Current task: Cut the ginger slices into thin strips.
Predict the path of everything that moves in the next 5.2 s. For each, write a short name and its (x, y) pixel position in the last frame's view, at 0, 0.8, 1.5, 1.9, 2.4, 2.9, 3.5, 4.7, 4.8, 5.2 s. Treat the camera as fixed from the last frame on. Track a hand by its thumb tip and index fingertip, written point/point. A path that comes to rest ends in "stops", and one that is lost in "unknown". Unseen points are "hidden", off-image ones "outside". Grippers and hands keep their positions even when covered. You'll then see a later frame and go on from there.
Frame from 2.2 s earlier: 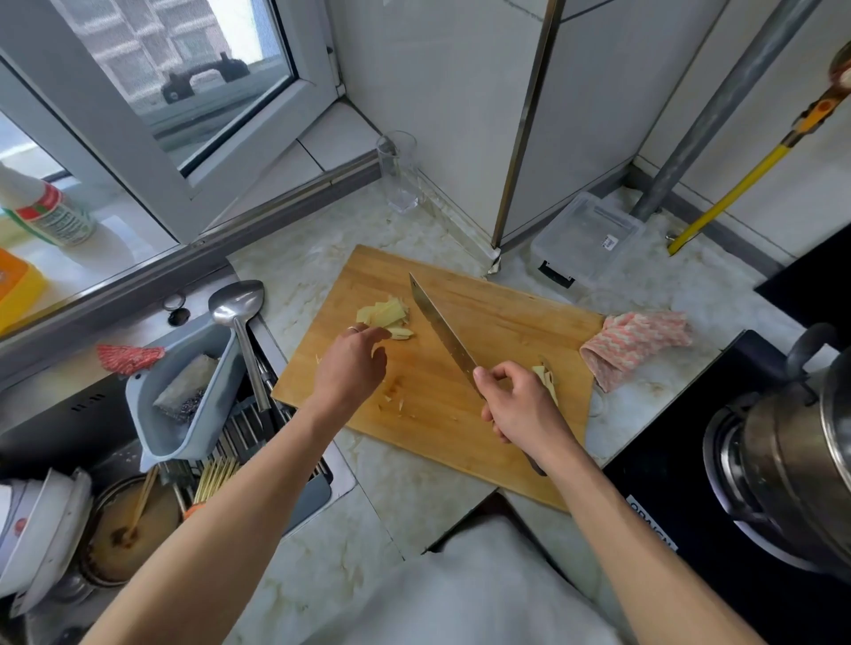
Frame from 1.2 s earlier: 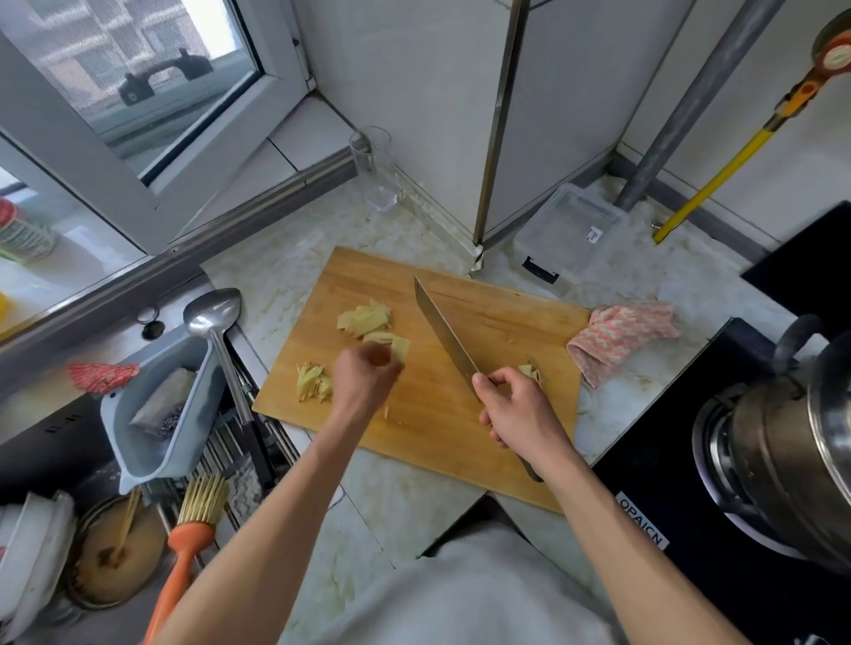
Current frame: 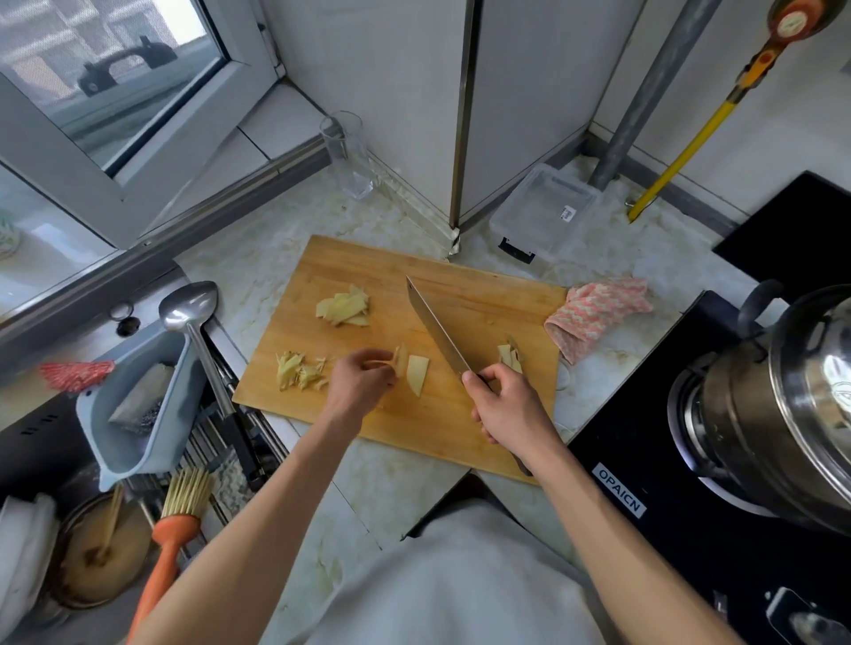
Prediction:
steel kitchen knife: (453, 356) (452, 381) (432, 371) (416, 379) (412, 384) (412, 396) stops
thin yellow ginger slice: (400, 359) (416, 368) (413, 376) (413, 376) hidden hidden hidden hidden hidden hidden
left hand: (389, 373)/(392, 359) (415, 377)/(410, 391) (402, 393)/(411, 381) (399, 405)/(410, 387) (401, 415)/(410, 398) (413, 420)/(414, 395) (412, 420)/(414, 395) (414, 423)/(415, 412) stops
right hand: (464, 368)/(470, 385) (465, 394)/(469, 409) (456, 390)/(476, 405) (447, 393)/(465, 403) (442, 399)/(442, 402) (437, 414)/(444, 407) (440, 417)/(445, 406) (442, 417)/(452, 413) stops

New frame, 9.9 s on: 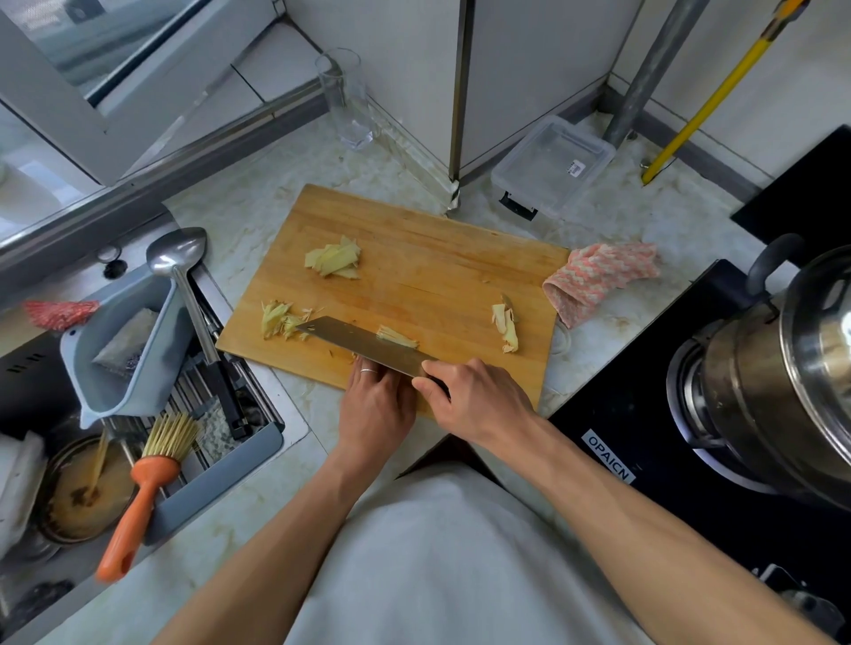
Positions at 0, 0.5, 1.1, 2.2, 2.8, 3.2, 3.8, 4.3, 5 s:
steel kitchen knife: (390, 354) (386, 355) (385, 356) (383, 347) (390, 335) (390, 322) (387, 332) (384, 341) (384, 343)
right hand: (413, 374)/(430, 378) (411, 377)/(429, 386) (410, 380)/(424, 380) (412, 367)/(421, 365) (422, 351)/(421, 355) (420, 333)/(421, 346) (422, 343)/(425, 358) (420, 355)/(423, 361) (419, 361)/(425, 362)

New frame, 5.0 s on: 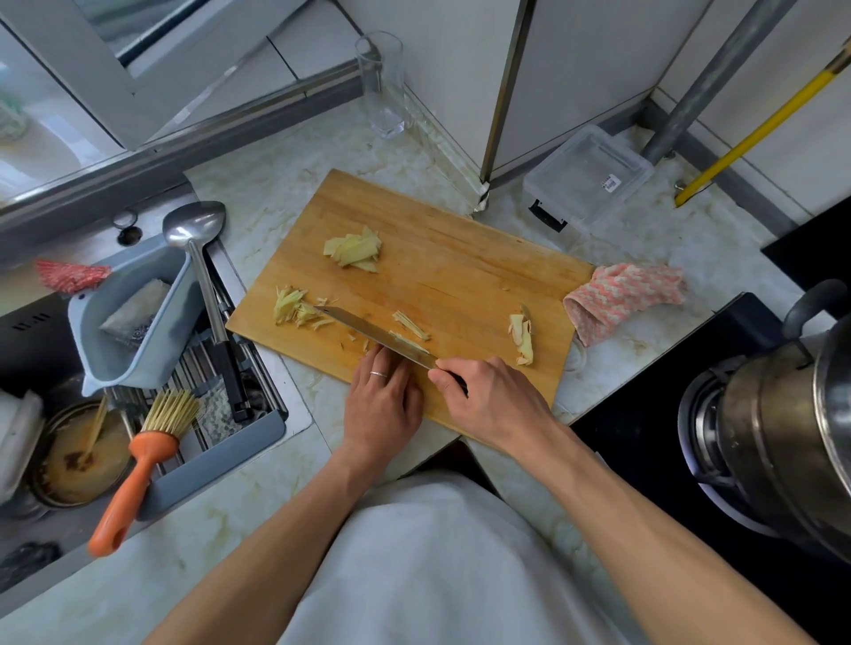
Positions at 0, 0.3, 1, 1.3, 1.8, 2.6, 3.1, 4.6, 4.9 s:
right hand: (434, 367)/(438, 367) (430, 365)/(435, 367) (429, 364)/(437, 369) (433, 366)/(439, 372) (430, 371)/(437, 373) (427, 379)/(438, 382) stops

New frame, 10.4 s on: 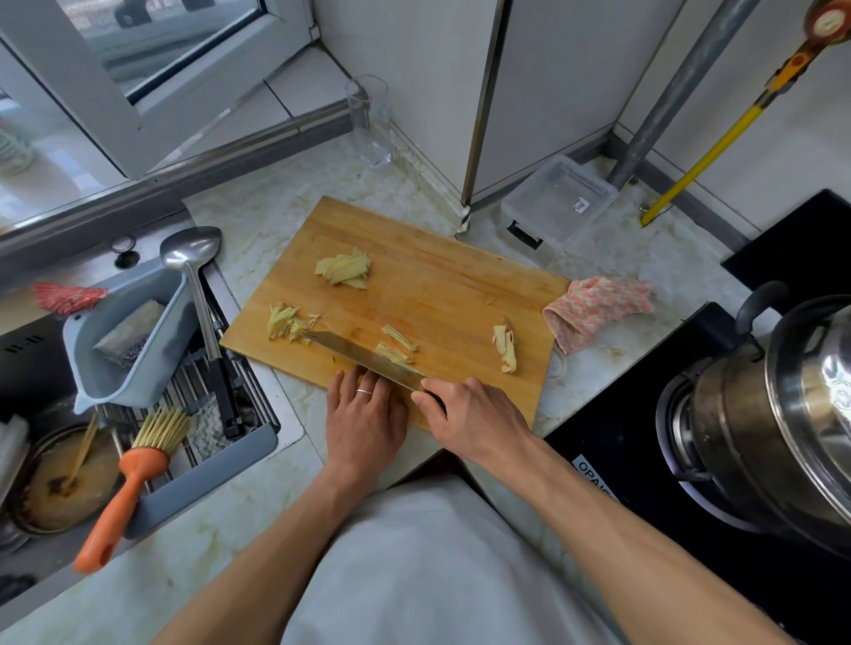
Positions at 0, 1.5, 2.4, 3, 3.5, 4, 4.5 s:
steel kitchen knife: (391, 370) (413, 345) (394, 376) (447, 337) (434, 326) (405, 319) (442, 327)
bunch of thin ginger strips: (398, 343) (398, 343) (398, 343) (397, 347) (346, 341) (297, 316) (300, 321)
left hand: (392, 396)/(388, 379) (335, 320)/(340, 304) (344, 318)/(369, 299) (394, 355)/(409, 335) (354, 327)/(357, 320) (294, 312)/(302, 303) (409, 362)/(416, 359)
right hand: (415, 389)/(426, 394) (439, 371)/(441, 373) (417, 395)/(423, 394) (464, 341)/(458, 370) (451, 334)/(444, 368) (424, 327)/(422, 358) (458, 333)/(454, 362)

